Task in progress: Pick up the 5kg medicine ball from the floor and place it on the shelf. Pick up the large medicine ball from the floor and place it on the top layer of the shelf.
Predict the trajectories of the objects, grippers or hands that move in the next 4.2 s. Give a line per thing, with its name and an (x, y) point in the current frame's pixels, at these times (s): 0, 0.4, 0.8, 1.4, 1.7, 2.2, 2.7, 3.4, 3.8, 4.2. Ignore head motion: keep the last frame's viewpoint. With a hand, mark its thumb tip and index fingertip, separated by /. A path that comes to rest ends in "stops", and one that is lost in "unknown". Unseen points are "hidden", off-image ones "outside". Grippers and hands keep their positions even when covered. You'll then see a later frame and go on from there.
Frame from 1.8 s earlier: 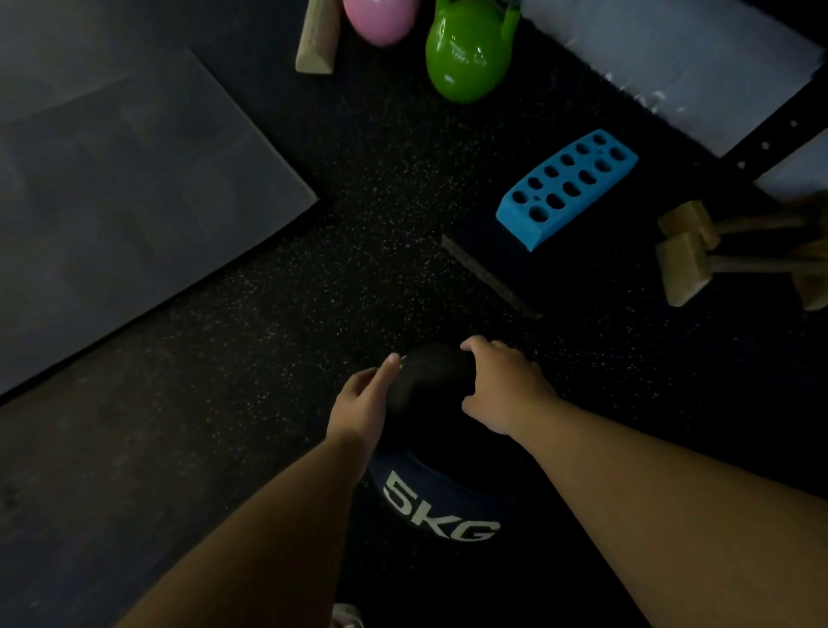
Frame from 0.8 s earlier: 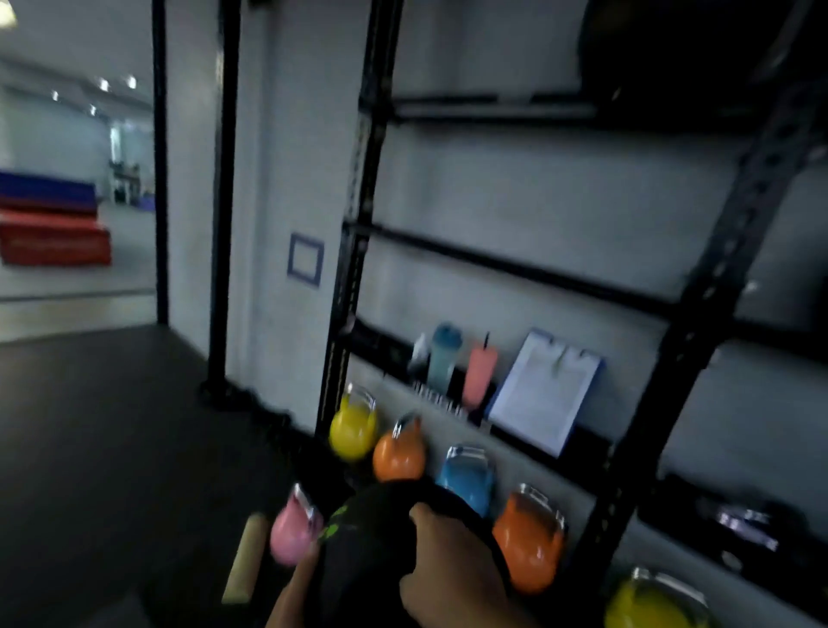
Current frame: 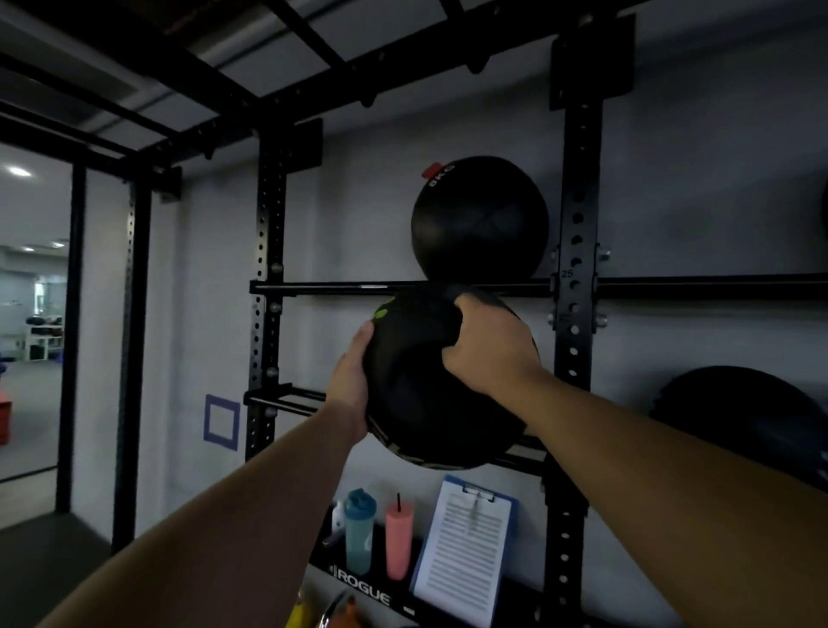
black 5KG medicine ball: (446, 375) (483, 382) (501, 404) (503, 409) (502, 404) (484, 395) (488, 412) stops
left hand: (379, 328)/(400, 345) (433, 343)/(437, 355) (456, 356)/(466, 368) (455, 366)/(457, 373) (451, 370)/(452, 374) (425, 347)/(429, 359) (393, 390)/(412, 406) unknown
right hand: (450, 347)/(456, 310) (481, 357)/(486, 332) (491, 367)/(499, 353) (491, 374)/(504, 354) (494, 388)/(509, 353) (477, 377)/(490, 358) (593, 490)/(634, 458) unknown

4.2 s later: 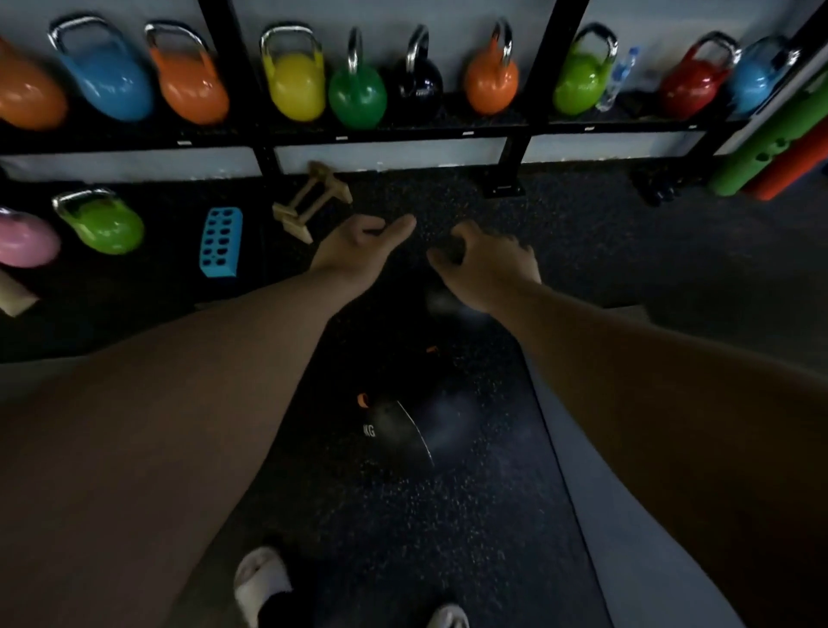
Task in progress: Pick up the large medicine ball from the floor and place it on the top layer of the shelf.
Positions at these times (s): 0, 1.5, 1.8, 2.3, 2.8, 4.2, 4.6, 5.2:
large black medicine ball with orange tabs: (417, 409) (422, 418) (428, 417) (411, 328) outside hidden hidden hidden
left hand: (411, 219)/(388, 232) (371, 382)/(370, 395) (382, 384)/(384, 407) (366, 292)/(365, 325) outside unknown
right hand: (430, 256)/(453, 239) (421, 351)/(430, 349) (435, 351)/(445, 356) (456, 261)/(454, 267) outside unknown

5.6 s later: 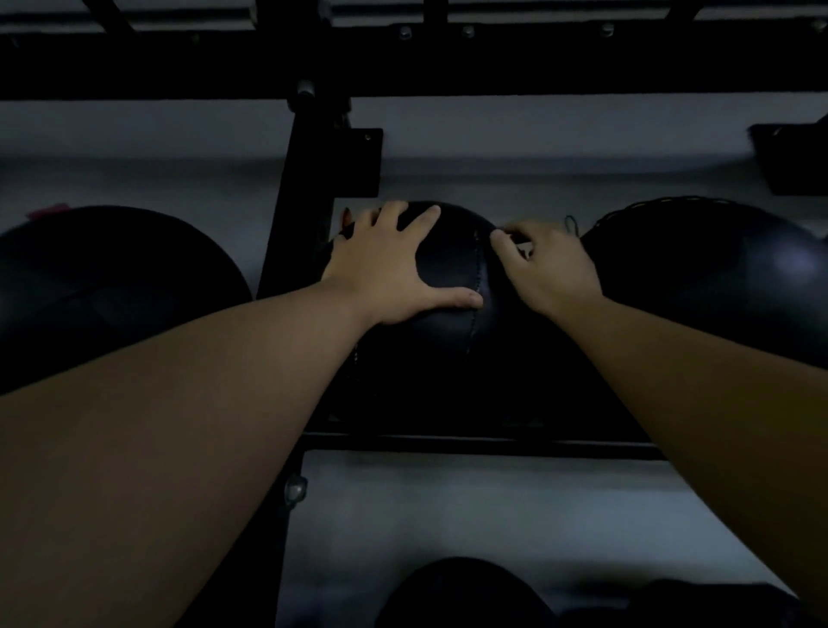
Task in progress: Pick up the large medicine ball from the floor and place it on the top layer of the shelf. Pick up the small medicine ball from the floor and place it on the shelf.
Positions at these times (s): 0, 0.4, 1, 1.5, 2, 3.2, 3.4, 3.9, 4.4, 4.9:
large black medicine ball with orange tabs: (440, 321) (417, 332) stops
left hand: (481, 297)/(432, 208) (507, 320)/(453, 262) unknown
right hand: (495, 230)/(501, 236) (551, 260)/(570, 241) unknown

